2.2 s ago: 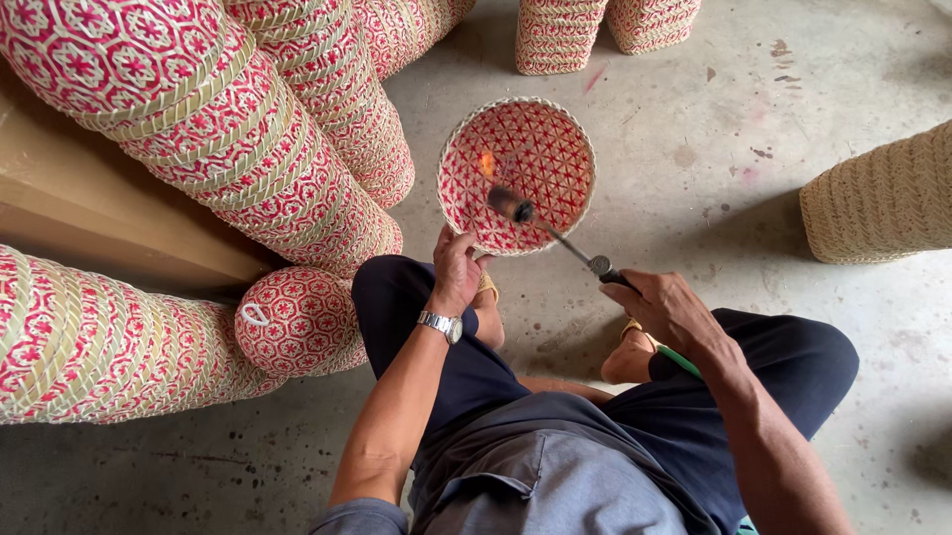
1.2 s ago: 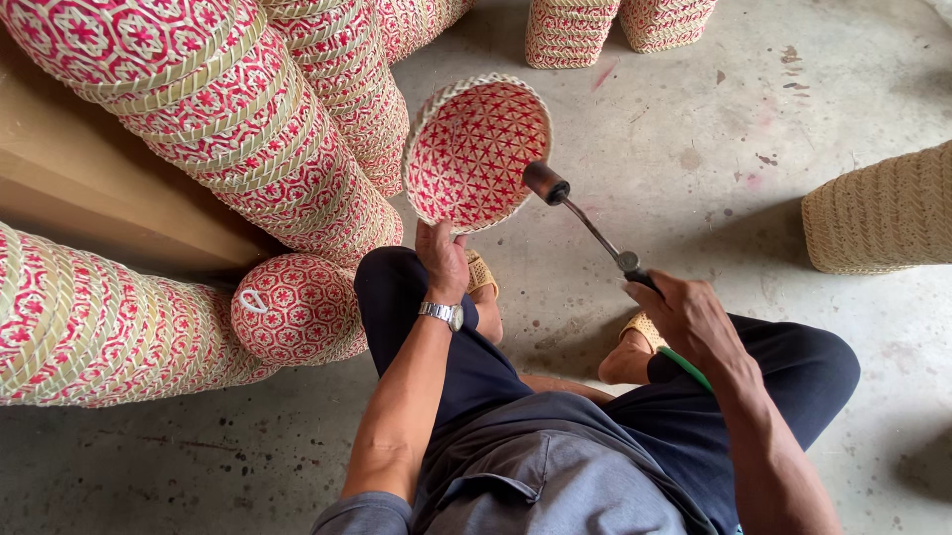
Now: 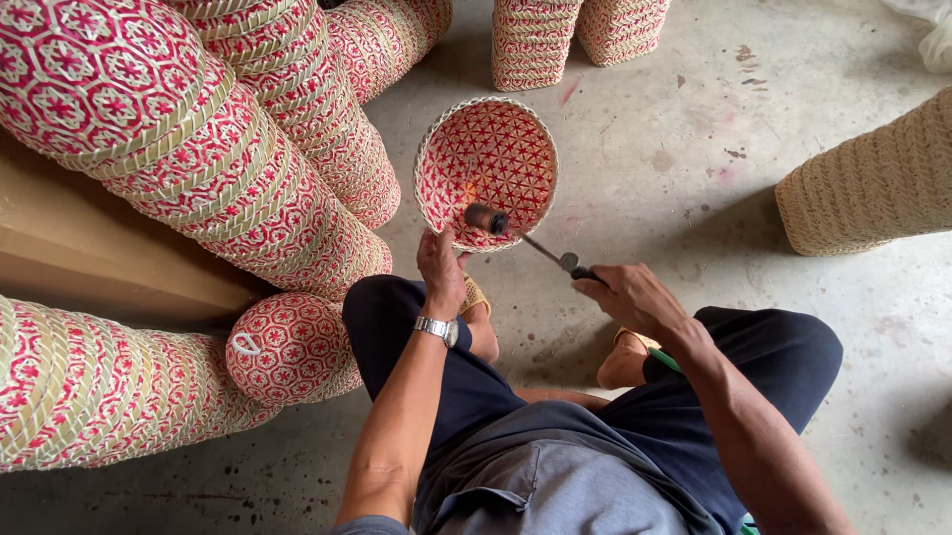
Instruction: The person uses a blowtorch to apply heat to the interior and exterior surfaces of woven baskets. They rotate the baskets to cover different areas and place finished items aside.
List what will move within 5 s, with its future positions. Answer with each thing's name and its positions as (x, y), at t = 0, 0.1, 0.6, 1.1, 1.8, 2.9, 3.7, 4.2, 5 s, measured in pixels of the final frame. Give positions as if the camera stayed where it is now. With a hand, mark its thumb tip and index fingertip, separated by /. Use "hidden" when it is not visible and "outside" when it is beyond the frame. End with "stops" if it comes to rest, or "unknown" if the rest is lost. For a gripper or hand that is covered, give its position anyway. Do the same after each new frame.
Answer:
gas blowtorch with green hose: (541, 248) (556, 241) (603, 242) (614, 232) (626, 236) (633, 227) (612, 236) (609, 216) (626, 220)
red patterned woven basket: (485, 174) (482, 173) (454, 164) (448, 158) (460, 178) (466, 188) (479, 209) (468, 224) (442, 192)
left hand: (446, 228)/(447, 219) (443, 227)/(441, 218) (399, 201)/(402, 206) (390, 186)/(391, 203) (396, 178)/(388, 205) (422, 153)/(412, 146) (468, 207)/(464, 180) (430, 208)/(434, 202) (359, 201)/(372, 193)
right hand: (579, 285)/(591, 287) (592, 284)/(602, 285) (646, 289)/(663, 321) (655, 282)/(667, 318) (669, 271)/(683, 311) (683, 274)/(690, 313) (662, 278)/(679, 312) (662, 253)/(680, 291) (680, 260)/(693, 298)

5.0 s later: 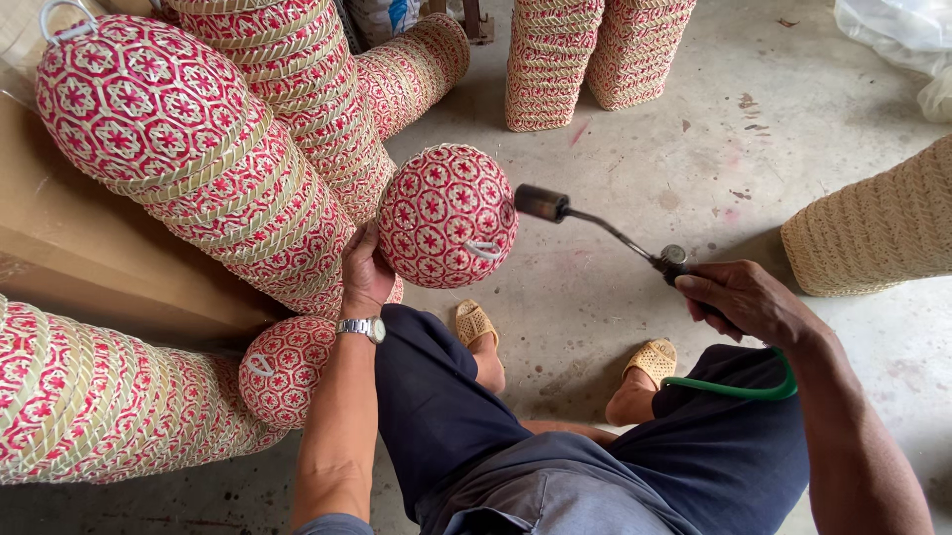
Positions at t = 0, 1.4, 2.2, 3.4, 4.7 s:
gas blowtorch with green hose: (625, 239) (624, 242) (617, 228) (642, 242) (648, 240)
red patterned woven basket: (448, 215) (434, 196) (453, 209) (449, 196) (463, 226)
left hand: (369, 224)/(381, 216) (359, 216)/(370, 202) (397, 208)/(402, 204) (370, 210)/(381, 199) (394, 213)/(402, 204)
right hand: (677, 276)/(691, 313) (682, 287)/(695, 323) (667, 265)/(676, 297) (697, 278)/(714, 318) (705, 275)/(729, 317)

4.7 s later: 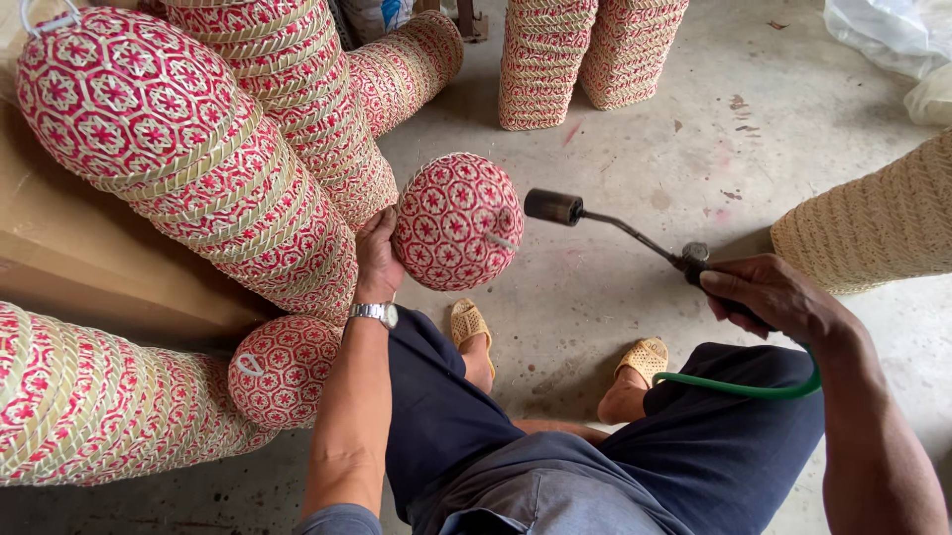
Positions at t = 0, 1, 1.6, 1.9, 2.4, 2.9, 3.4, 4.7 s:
gas blowtorch with green hose: (643, 238) (647, 208) (630, 201) (687, 175) (663, 179) (655, 178) (661, 182) (577, 207)
red patterned woven basket: (458, 221) (479, 220) (434, 186) (298, 232) (253, 358) (273, 353) (274, 348) hidden
left hand: (388, 208)/(396, 199) (408, 220)/(415, 213) (369, 210)/(378, 196) (236, 308)/(232, 287) (221, 427)/(223, 404) (243, 400)/(229, 422) (249, 334)/(209, 324) (588, 279)/(587, 259)
right hand: (699, 273)/(722, 315) (699, 244)/(710, 281) (684, 255)/(689, 290) (719, 228)/(718, 263) (694, 234)/(704, 265) (692, 241)/(705, 274) (694, 241)/(708, 273) (573, 299)/(584, 263)

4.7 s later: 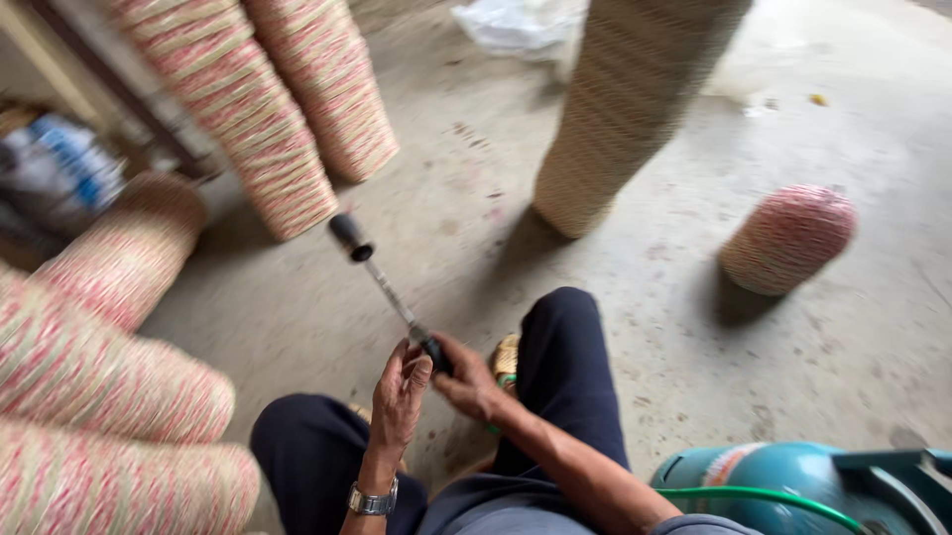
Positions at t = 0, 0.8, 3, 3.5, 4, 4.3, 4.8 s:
gas blowtorch with green hose: (393, 297) (406, 246) hidden hidden (425, 189) (427, 198) (396, 240)
red patterned woven basket: (805, 223) (805, 223) (668, 252) (655, 244) (651, 246) (633, 238) (626, 232)
short stack of red woven baskets: (781, 248) (781, 248) (707, 243) (701, 240) (698, 261) (696, 275) (679, 315)
left hand: (425, 362)/(421, 340) (429, 270)/(432, 268) unknown
right hand: (433, 378)/(426, 340) (672, 237)/(691, 231) (702, 219)/(765, 189) (704, 219)/(743, 197) (734, 216)/(751, 232) (745, 224)/(745, 238) (736, 271)/(732, 286)

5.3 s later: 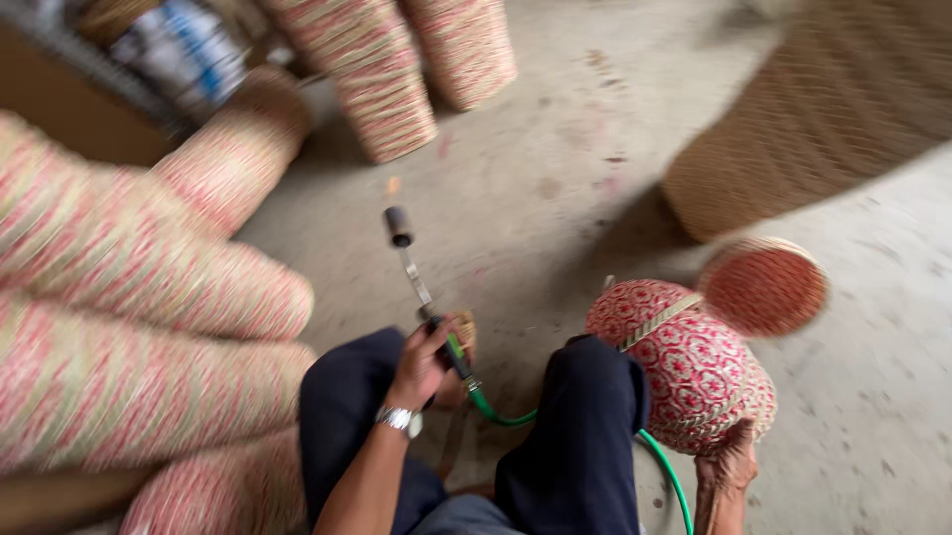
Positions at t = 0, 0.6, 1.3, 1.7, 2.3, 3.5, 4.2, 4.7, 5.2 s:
gas blowtorch with green hose: (421, 290) (378, 318) (463, 261) (524, 208) (500, 194) (436, 313) (454, 374) (494, 354) (412, 325)
red patterned woven basket: (640, 314) (505, 263) (405, 245) (405, 245) (412, 215) (237, 240) (232, 302) (252, 314) (362, 331)
short stack of red woven baskets: (702, 383) (559, 290) (557, 310) stops
left hand: (444, 327)/(449, 320) (407, 357)/(413, 345) (494, 306)/(499, 295) (461, 258)/(425, 234) (423, 235)/(405, 212) (286, 311)/(290, 301) (269, 372)/(277, 364) (269, 384)/(274, 375) (343, 389)/(345, 389)
right hand: (757, 414)/(739, 389) (555, 332)/(558, 298) (465, 344)/(468, 316) (520, 266)/(533, 274) (504, 251)/(519, 252) (480, 388)/(487, 358) (504, 447)/(519, 427) (549, 425)/(562, 413) (472, 390)/(482, 363)

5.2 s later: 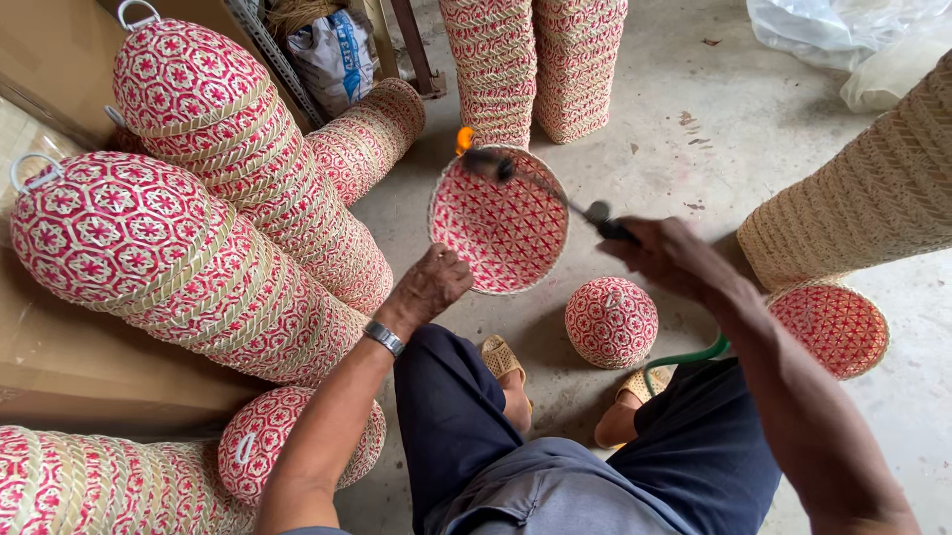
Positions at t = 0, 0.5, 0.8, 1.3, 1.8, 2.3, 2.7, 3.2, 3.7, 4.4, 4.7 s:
gas blowtorch with green hose: (562, 198) (594, 235) (594, 247) (576, 226) (534, 239) (594, 187) (580, 203) (582, 207) (630, 186) (665, 148) (663, 147)
red patterned woven basket: (498, 220) (423, 206) (420, 205) (378, 226) (368, 242) (266, 386) (266, 444) (273, 437) (247, 438) (247, 438) hidden
left hand: (460, 280)/(460, 282) (376, 241)/(394, 229) (363, 246)/(373, 224) (329, 289)/(338, 266) (294, 287)/(307, 268) (238, 483)/(240, 445) (243, 522)/(242, 488) (287, 459)/(238, 497) (331, 376)/(282, 375) (612, 287)/(583, 245) (592, 267)/(580, 250)
right hand: (609, 250)/(610, 242) (649, 284)/(652, 284) (634, 295)/(646, 307) (619, 282)/(621, 285) (595, 280)/(606, 294) (628, 243)/(641, 259) (618, 255)/(638, 276) (618, 258)/(636, 278) (643, 235)/(651, 250) (661, 200)/(664, 213) (659, 194)/(661, 203)

